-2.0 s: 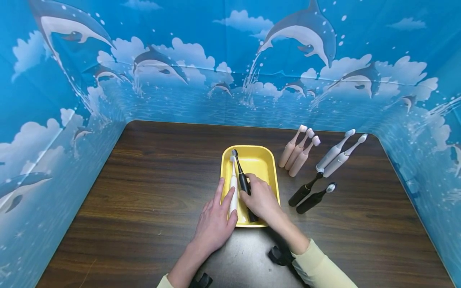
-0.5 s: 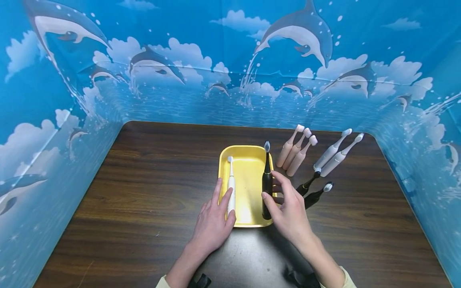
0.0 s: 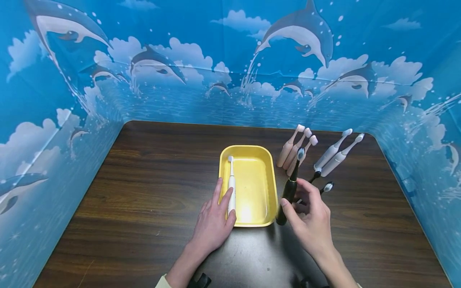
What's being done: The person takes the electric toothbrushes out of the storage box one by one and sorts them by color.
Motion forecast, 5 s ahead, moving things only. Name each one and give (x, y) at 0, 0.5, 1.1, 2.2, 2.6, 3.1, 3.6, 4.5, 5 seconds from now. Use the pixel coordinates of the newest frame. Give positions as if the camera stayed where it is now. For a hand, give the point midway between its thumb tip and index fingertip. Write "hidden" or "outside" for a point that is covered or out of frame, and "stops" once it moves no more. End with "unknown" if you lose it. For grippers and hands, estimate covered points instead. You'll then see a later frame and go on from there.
black electric toothbrush: (290, 189) (304, 197) (322, 207) (336, 204) (336, 204) (330, 202) (323, 203) stops
right hand: (284, 191) (298, 198) (317, 208) (330, 201) (331, 201) (325, 202) (318, 204) (324, 198) (328, 198)

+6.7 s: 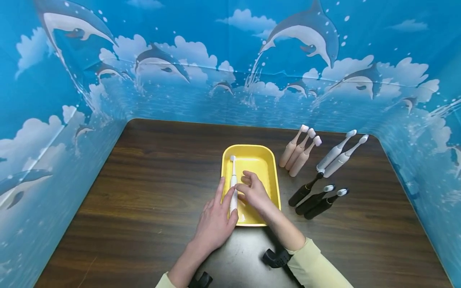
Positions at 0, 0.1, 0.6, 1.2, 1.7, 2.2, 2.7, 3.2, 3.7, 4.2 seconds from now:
white electric toothbrush: (233, 184) (233, 184) (232, 184) (256, 165) (296, 156) (376, 152) (413, 149) (377, 162) (355, 165) hidden
right hand: (234, 178) (234, 179) (225, 191) (249, 171) (283, 168) (351, 158) (393, 148) (366, 161) (347, 166) unknown

